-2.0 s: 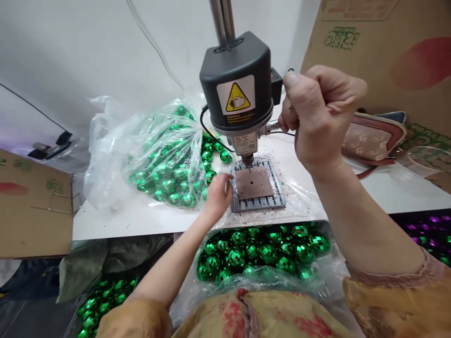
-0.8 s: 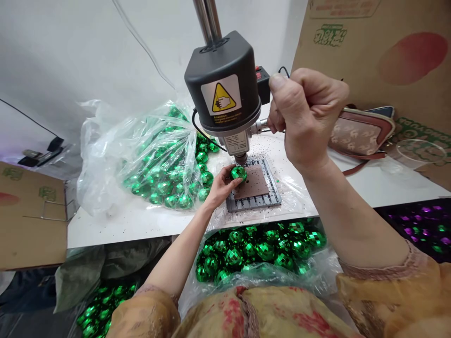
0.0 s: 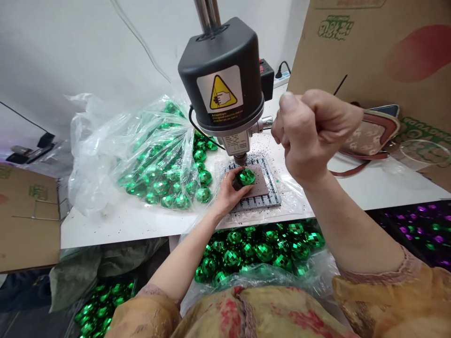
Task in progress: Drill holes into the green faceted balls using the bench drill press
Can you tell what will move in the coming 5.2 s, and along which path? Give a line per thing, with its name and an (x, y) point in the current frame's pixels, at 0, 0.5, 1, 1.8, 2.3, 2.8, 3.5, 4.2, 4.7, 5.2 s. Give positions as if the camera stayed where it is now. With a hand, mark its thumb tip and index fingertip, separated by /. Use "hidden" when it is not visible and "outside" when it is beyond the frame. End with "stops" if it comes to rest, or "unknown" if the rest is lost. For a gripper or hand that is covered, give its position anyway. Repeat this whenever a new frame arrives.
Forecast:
green faceted ball: (246, 177) (246, 177) (246, 177) (246, 249) hidden hidden hidden hidden hidden hidden
green faceted ball: (204, 178) (204, 178) (204, 178) (204, 178) (200, 172) (227, 171) (243, 175) stops
drill press lever with red knob: (280, 121) (275, 130) (276, 133) (283, 120) (280, 117) (283, 114) (282, 115) (279, 123) (275, 129) (275, 133)
left hand: (252, 184)/(244, 168) (253, 185)/(244, 167) (252, 185)/(244, 168) (261, 273)/(260, 249) (207, 181)/(211, 172) (225, 166)/(222, 162) (247, 182)/(239, 167) (254, 185)/(243, 170) stops
right hand: (282, 92)/(300, 138) (283, 127)/(291, 161) (277, 147)/(296, 169) (285, 59)/(306, 108) (283, 73)/(299, 123) (282, 75)/(292, 128) (284, 68)/(298, 123) (287, 99)/(303, 145) (282, 124)/(294, 159) (282, 141)/(298, 165)

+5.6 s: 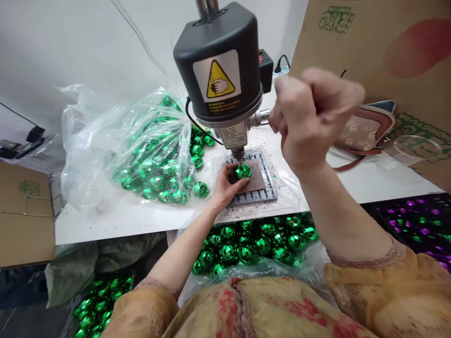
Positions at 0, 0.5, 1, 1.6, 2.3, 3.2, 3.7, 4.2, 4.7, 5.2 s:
green faceted ball: (242, 172) (280, 235) hidden hidden hidden hidden hidden hidden hidden hidden
green faceted ball: (200, 190) (200, 190) (199, 185) (209, 175) (229, 164) (242, 170) (241, 170) (241, 170) (241, 170) (237, 178)
drill press lever with red knob: (277, 110) (283, 104) (278, 103) (280, 102) (280, 98) (277, 102) (273, 113) (274, 120) (274, 125) (280, 103)
left hand: (249, 176)/(239, 164) (288, 253)/(289, 236) (209, 188)/(214, 182) (202, 165)/(206, 163) (228, 164)/(222, 156) (247, 176)/(238, 165) (248, 178)/(239, 165) (248, 178)/(239, 166) (248, 178)/(239, 165) (245, 183)/(232, 174)
right hand: (281, 77)/(288, 128) (280, 48)/(303, 100) (273, 52)/(296, 110) (279, 55)/(287, 115) (279, 57)/(288, 117) (282, 60)/(294, 117) (281, 93)/(301, 138) unknown

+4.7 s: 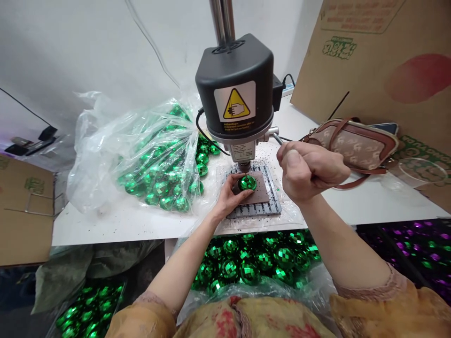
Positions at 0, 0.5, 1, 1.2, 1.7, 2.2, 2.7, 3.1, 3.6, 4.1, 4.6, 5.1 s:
green faceted ball: (247, 183) (242, 189) (253, 245) hidden hidden hidden hidden hidden hidden hidden hidden hidden
green faceted ball: (202, 170) (202, 170) (202, 170) (202, 170) (202, 170) (204, 165) (239, 178) (245, 182) (249, 184) stops
drill press lever with red knob: (284, 146) (292, 128) (292, 128) (291, 128) (288, 126) (291, 127) (293, 129) (292, 128) (290, 130) (288, 136) (285, 142) (283, 145)
left hand: (253, 191)/(244, 177) (250, 196)/(237, 186) (266, 254)/(262, 237) (266, 250)/(254, 240) (228, 188)/(228, 188) (210, 170)/(210, 162) (240, 178)/(234, 168) (248, 188)/(242, 173) (255, 192)/(245, 175) stops
right hand: (285, 157)/(307, 180) (290, 78)/(308, 128) (287, 82)/(312, 128) (287, 85)/(306, 135) (287, 90)/(308, 136) (293, 91)/(305, 138) (300, 97)/(302, 138) (300, 91)/(305, 137) (298, 96)/(305, 141) (295, 116)/(308, 156) (294, 134)/(308, 166) (290, 151)/(303, 175)

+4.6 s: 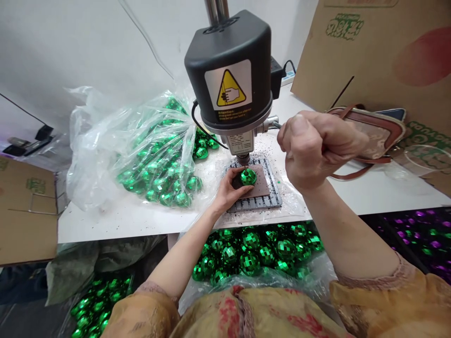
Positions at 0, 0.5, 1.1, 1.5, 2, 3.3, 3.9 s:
green faceted ball: (247, 177) (247, 178) (240, 190) (233, 264) hidden hidden hidden
green faceted ball: (194, 185) (194, 185) (194, 185) (194, 185) (194, 185) (240, 174) (243, 176)
drill press lever with red knob: (285, 130) (283, 134) (290, 116) (290, 118) (284, 117) (289, 117) (289, 113)
left hand: (254, 186)/(245, 169) (254, 186)/(245, 170) (247, 194)/(235, 180) (242, 268)/(239, 246) (249, 255)/(241, 240) (245, 180)/(239, 166) (249, 182)/(240, 168)
right hand: (294, 120)/(309, 155) (290, 140)/(304, 165) (292, 67)/(311, 118) (292, 73)/(314, 121) (292, 86)/(306, 130) (295, 88)/(303, 134) (288, 64)/(300, 125)

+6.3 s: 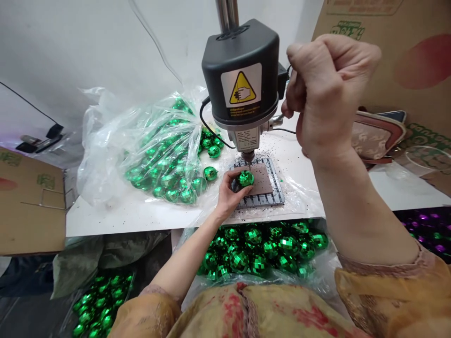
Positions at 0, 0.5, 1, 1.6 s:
green faceted ball: (245, 178) (218, 244) hidden hidden
drill press lever with red knob: (289, 99) (281, 113) (288, 101) (296, 86)
open clear plastic bag of green balls: (261, 255) (261, 255) (260, 258) (259, 278)
left hand: (252, 186)/(242, 173) (227, 250)/(229, 237) (225, 279)/(219, 277) outside
right hand: (286, 49)/(300, 90) (288, 35)/(296, 57) unknown

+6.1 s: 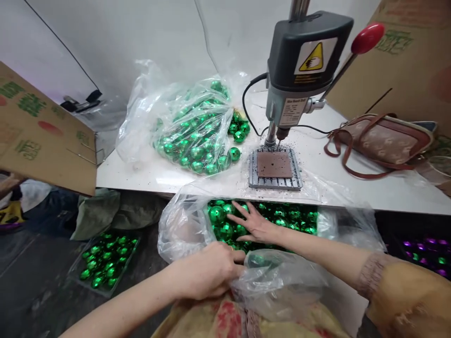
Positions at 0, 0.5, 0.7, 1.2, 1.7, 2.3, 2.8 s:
green faceted ball: (234, 154) (234, 154) (234, 154) (233, 149) (239, 134) (253, 145) (258, 148)
open clear plastic bag of green balls: (264, 235) (260, 232) (261, 234) (267, 231) (256, 230) (261, 224) (261, 224)
left hand: (230, 280)/(240, 286) (222, 287)/(228, 265) (218, 199)/(228, 187) (241, 158)/(242, 157) (245, 137)/(242, 130) (250, 136)/(248, 136) (263, 142)/(254, 141)
right hand: (238, 241)/(227, 217) (222, 229)/(216, 217) (236, 235)/(229, 230) (247, 265)/(234, 261) (212, 270)/(203, 269) (326, 181)/(303, 174) unknown

